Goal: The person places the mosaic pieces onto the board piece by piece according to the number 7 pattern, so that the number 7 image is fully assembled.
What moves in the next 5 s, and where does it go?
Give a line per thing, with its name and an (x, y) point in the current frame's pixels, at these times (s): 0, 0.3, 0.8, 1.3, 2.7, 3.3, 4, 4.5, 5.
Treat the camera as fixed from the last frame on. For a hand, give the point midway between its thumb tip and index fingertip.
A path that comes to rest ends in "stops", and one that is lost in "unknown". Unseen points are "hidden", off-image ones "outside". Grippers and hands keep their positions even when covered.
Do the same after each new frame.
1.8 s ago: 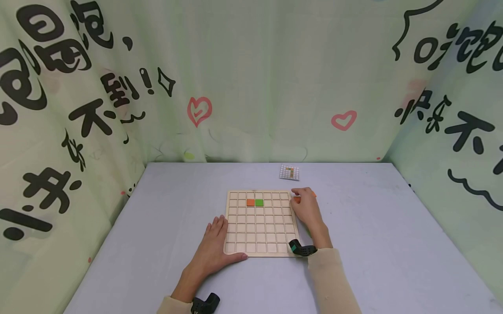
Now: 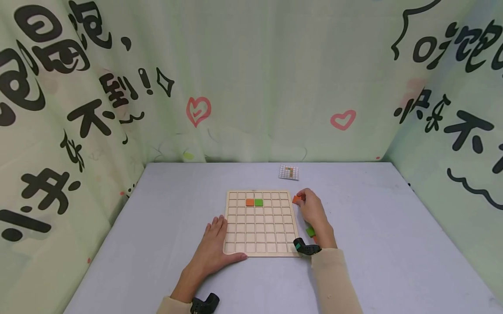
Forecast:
orange square mosaic tile: (296, 200) (296, 199) (295, 198) (291, 198) (276, 199) (270, 201) stops
right hand: (304, 197) (304, 196) (303, 194) (299, 194) (283, 195) (278, 197) (275, 199) stops

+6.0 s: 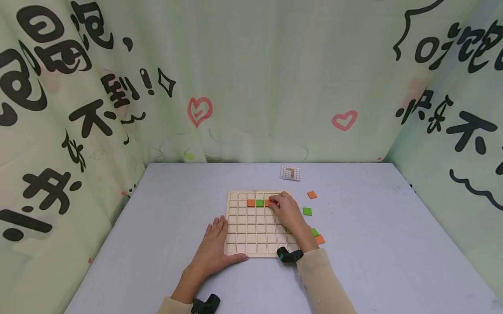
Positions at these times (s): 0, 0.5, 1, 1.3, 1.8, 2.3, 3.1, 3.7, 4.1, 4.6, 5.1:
right hand: (275, 200) (276, 199) (279, 198) (284, 197) (291, 197) (299, 197) (307, 204) (310, 208) stops

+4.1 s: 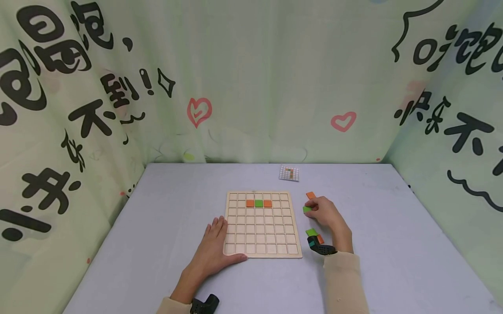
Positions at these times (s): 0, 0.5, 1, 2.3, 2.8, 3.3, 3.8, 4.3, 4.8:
green square mosaic tile: (307, 209) (306, 208) (305, 208) (292, 204) (287, 204) (282, 205) (279, 205) (276, 208) (272, 209)
right hand: (311, 209) (311, 208) (311, 206) (301, 200) (295, 200) (290, 202) (287, 202) (283, 203) (280, 206)

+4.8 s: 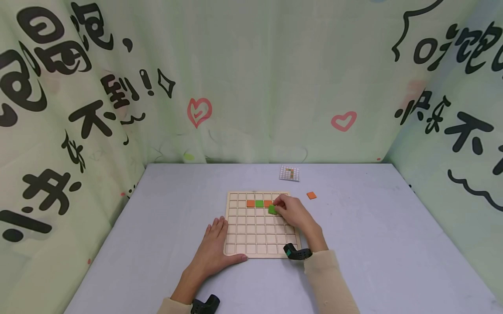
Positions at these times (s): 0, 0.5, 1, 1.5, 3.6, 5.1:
right hand: (280, 206) (277, 207) (275, 208) (275, 209) (282, 204) (296, 196)

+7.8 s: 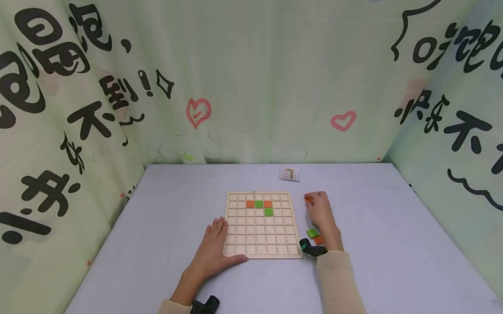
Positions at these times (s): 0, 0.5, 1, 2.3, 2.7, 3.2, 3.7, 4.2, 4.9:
orange square mosaic tile: (309, 200) (309, 201) (308, 201) (307, 201) (304, 200) (301, 200) (296, 199) (289, 201) (281, 206)
right hand: (312, 198) (312, 198) (313, 199) (312, 199) (311, 198) (309, 198) (304, 198) (297, 200) (289, 204)

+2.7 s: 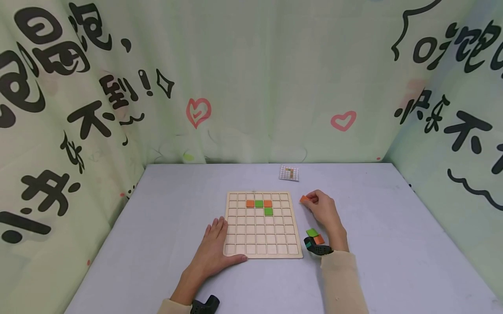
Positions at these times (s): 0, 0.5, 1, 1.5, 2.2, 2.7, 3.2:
orange square mosaic tile: (304, 200) (301, 199) (296, 199) (289, 201) (281, 206) (277, 210) (274, 213)
right hand: (311, 198) (309, 198) (304, 197) (297, 199) (289, 204) (284, 207) (281, 209)

